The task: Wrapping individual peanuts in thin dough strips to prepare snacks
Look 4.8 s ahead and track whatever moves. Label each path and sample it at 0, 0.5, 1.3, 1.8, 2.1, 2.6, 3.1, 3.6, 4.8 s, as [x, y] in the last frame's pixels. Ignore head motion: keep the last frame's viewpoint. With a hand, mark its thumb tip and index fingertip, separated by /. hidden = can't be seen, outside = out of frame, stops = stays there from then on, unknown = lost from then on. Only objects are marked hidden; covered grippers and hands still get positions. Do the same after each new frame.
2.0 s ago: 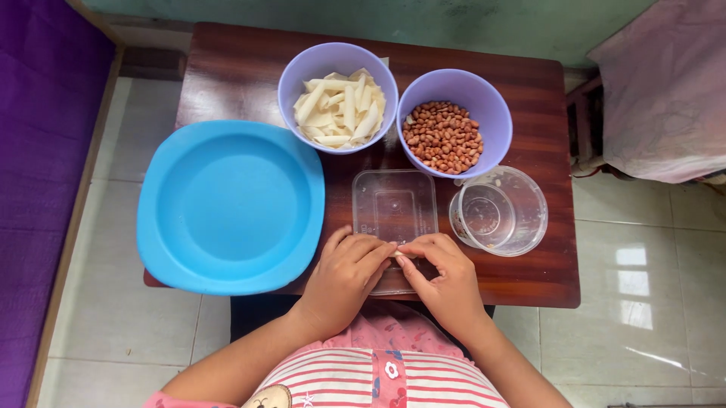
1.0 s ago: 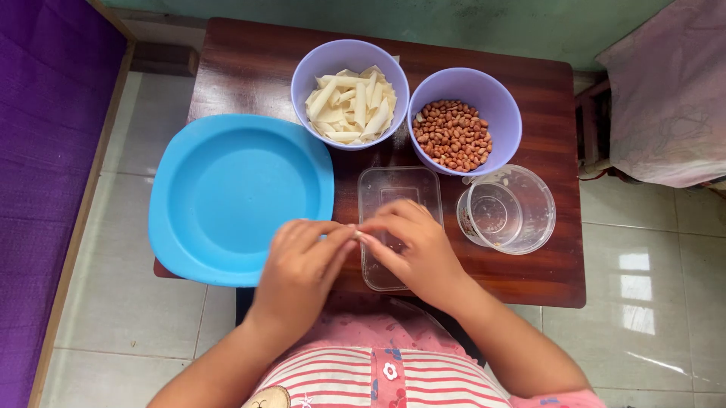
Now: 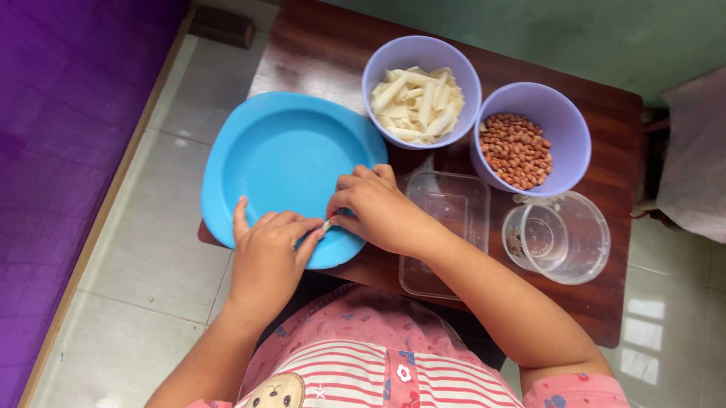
rolled dough snack: [326, 226] [327, 224] [342, 222] stops
purple bowl of peanuts: [531, 139] [531, 139] [531, 139] [531, 139] [531, 139] [531, 139] [531, 139] [530, 136] [539, 112]
left hand: [321, 232]/[319, 224] [320, 229]/[318, 225] [357, 259]/[350, 229] [372, 260]/[366, 232] [404, 267]/[404, 239] [459, 302]/[474, 272] [450, 231]/[465, 203] [407, 140]/[417, 146] [379, 245]/[378, 206]
right hand: [333, 225]/[339, 220] [332, 222]/[333, 217] [422, 250]/[415, 224] [433, 268]/[442, 233] [516, 255]/[531, 242] [546, 267]/[546, 265] [537, 234]/[554, 221] [510, 188]/[521, 191] [518, 257]/[513, 231]

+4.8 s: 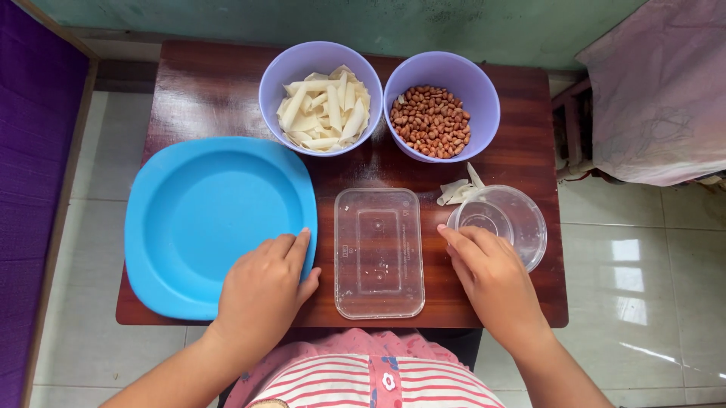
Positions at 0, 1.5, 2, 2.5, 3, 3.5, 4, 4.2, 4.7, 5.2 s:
thin dough wrapper: hidden hidden hidden [367, 173] [394, 285] [384, 263] [380, 255] stops
left hand: [315, 272]/[305, 232] [323, 147]/[321, 114] [332, 108]/[318, 112] [356, 156]/[361, 162] [378, 282]/[386, 276] [377, 270]/[390, 264] [375, 262]/[373, 250] [375, 267]/[373, 247] [371, 269]/[369, 254] [369, 271]/[371, 255]
right hand: [454, 254]/[442, 229] [360, 171]/[359, 156] [346, 127]/[354, 119] [375, 156]/[371, 150] [403, 288]/[396, 281] [397, 273]/[389, 271] [387, 281]/[382, 269] [387, 278]/[383, 264] stops

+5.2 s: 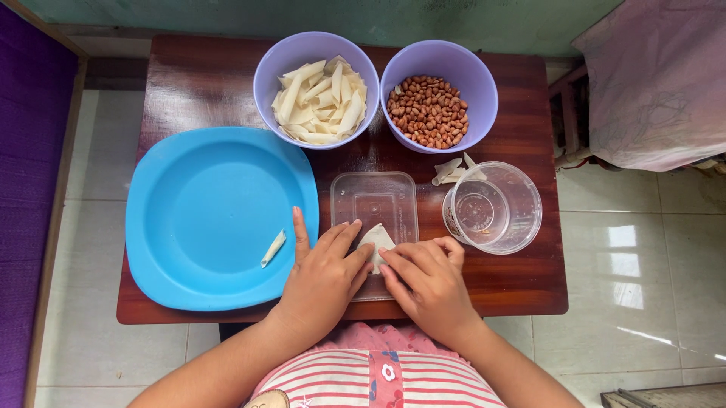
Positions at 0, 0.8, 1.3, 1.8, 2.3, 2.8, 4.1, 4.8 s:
left hand: [369, 262]/[371, 246] [382, 165]/[404, 149] [405, 118]/[407, 131] [401, 112]/[405, 126] [403, 113]/[408, 122] [402, 109]/[408, 121] [375, 277]/[375, 267] [372, 273]/[378, 268]
right hand: [385, 264]/[384, 253] [444, 163]/[440, 161] [444, 136]/[432, 133] [430, 135]/[420, 139] [431, 140]/[416, 140] [427, 140]/[423, 144] [383, 264]/[379, 258] [382, 262]/[378, 255]

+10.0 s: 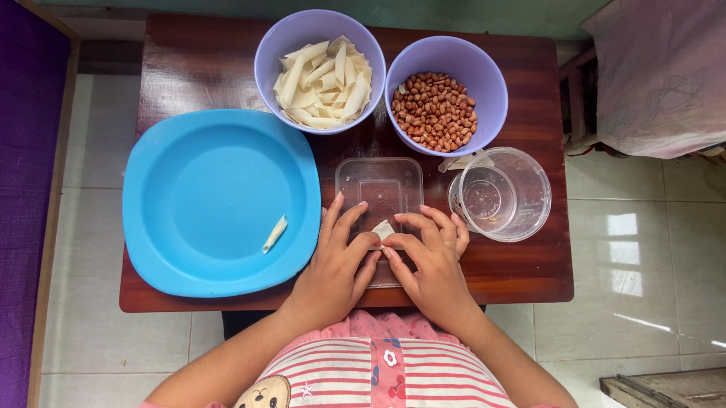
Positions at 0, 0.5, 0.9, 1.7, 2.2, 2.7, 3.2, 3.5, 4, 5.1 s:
right hand: [387, 250]/[387, 246] [385, 254]/[385, 247] [385, 251]/[385, 245] [390, 260]/[389, 247] [452, 233]/[480, 219] [470, 228]/[488, 220] [407, 251]/[388, 235] [403, 254]/[382, 238] [407, 252]/[387, 236] [384, 249]/[388, 244]

